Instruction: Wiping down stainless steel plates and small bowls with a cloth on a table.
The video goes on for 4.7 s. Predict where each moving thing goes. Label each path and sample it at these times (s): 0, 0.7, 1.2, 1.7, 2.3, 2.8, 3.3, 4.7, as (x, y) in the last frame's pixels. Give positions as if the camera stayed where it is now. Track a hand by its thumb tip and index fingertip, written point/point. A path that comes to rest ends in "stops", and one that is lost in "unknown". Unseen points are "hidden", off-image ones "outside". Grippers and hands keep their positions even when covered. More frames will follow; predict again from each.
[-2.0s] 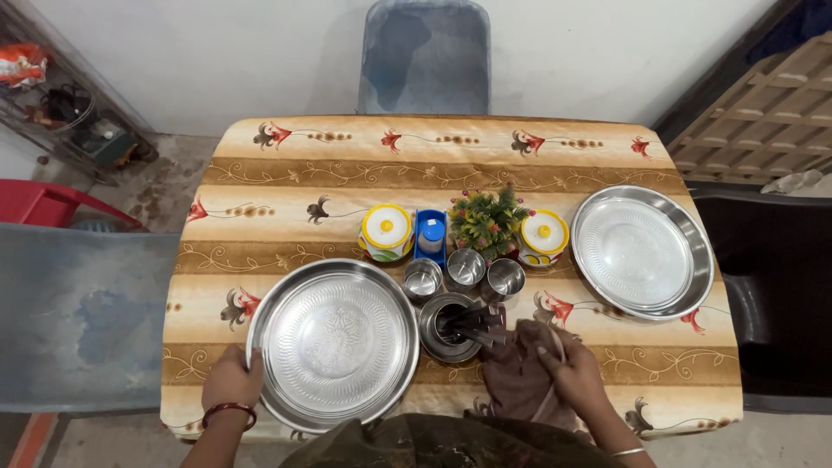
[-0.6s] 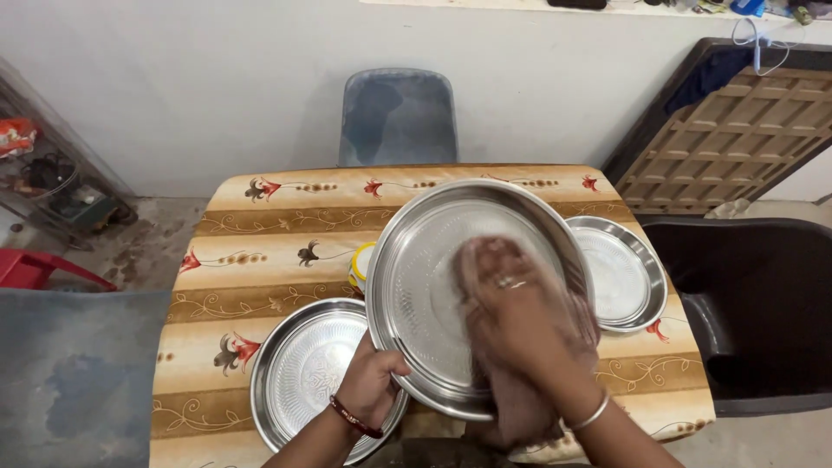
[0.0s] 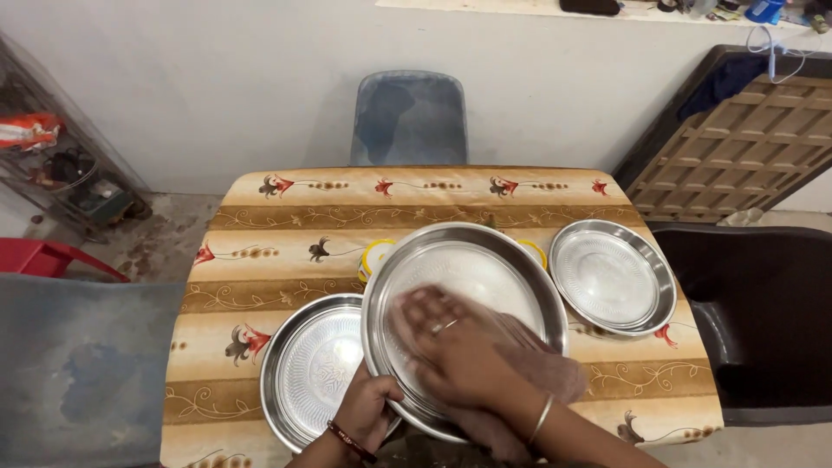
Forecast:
large round stainless steel plate: (464, 331) (457, 298) (453, 303) (459, 304) (455, 279) (469, 266) (459, 266) (444, 260)
brown striped cloth: (494, 364) (492, 348) (489, 356) (493, 347) (496, 347) (511, 362) (522, 363) (500, 341)
left hand: (398, 390)/(398, 341) (393, 365)/(393, 317) (390, 372)/(390, 332) (401, 374)/(401, 334) (398, 326)/(401, 314) (401, 308)/(412, 298) (397, 310)/(409, 301) (404, 324)/(407, 304)
right hand: (424, 340)/(419, 302) (411, 352)/(395, 306) (428, 372)/(391, 339) (451, 355)/(393, 323) (485, 363)/(451, 354) (497, 368)/(462, 360) (507, 374)/(487, 350) (486, 359)/(472, 335)

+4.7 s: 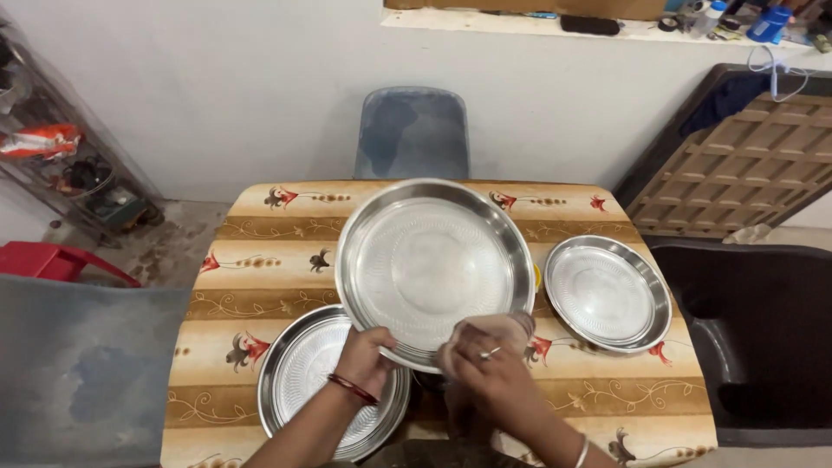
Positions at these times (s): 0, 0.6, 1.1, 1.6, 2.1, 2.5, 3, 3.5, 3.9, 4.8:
large round stainless steel plate: (434, 274) (433, 282) (430, 284) (427, 271) (432, 288) (439, 302) (444, 302) (446, 306) (447, 304) (459, 309)
brown striped cloth: (484, 358) (479, 366) (473, 365) (470, 349) (499, 341) (485, 356) (510, 338) (502, 351) (491, 340) (489, 346)
left hand: (392, 337)/(396, 317) (376, 340)/(384, 320) (392, 345)/(390, 317) (392, 342)/(392, 313) (390, 357)/(390, 327) (393, 366)/(396, 338) (392, 364)/(395, 334) (390, 369)/(389, 336) (390, 364)/(389, 330) (398, 368)/(400, 335)
right hand: (469, 375)/(456, 351) (461, 378)/(451, 358) (444, 383)/(434, 355) (448, 379)/(424, 346) (504, 286)/(509, 256) (457, 343)/(475, 287) (462, 311)/(441, 279) (461, 288)/(441, 259) (424, 337)/(381, 310) (416, 305)/(404, 281)

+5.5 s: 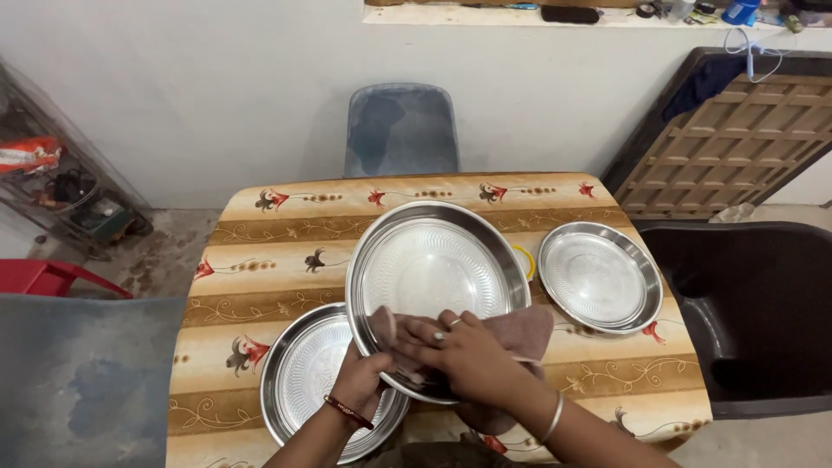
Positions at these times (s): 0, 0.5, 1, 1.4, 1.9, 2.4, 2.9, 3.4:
large round stainless steel plate: (438, 302) (441, 301) (439, 299) (436, 299) (427, 294) (428, 295) (420, 289) (417, 289)
brown striped cloth: (487, 351) (498, 337) (498, 343) (482, 348) (507, 341) (494, 353) (468, 357) (472, 341)
left hand: (391, 364)/(388, 328) (392, 364)/(387, 331) (385, 366)/(384, 332) (384, 356)/(386, 336) (367, 324)/(379, 319) (371, 328)/(376, 319) (370, 353)/(374, 321) (368, 354)/(368, 321)
right hand: (442, 360)/(395, 341) (458, 337)/(421, 324) (488, 330)/(444, 296) (478, 348)/(436, 330) (495, 339)/(473, 328) (487, 349)/(465, 342) (466, 359)/(431, 350) (442, 354)/(420, 351)

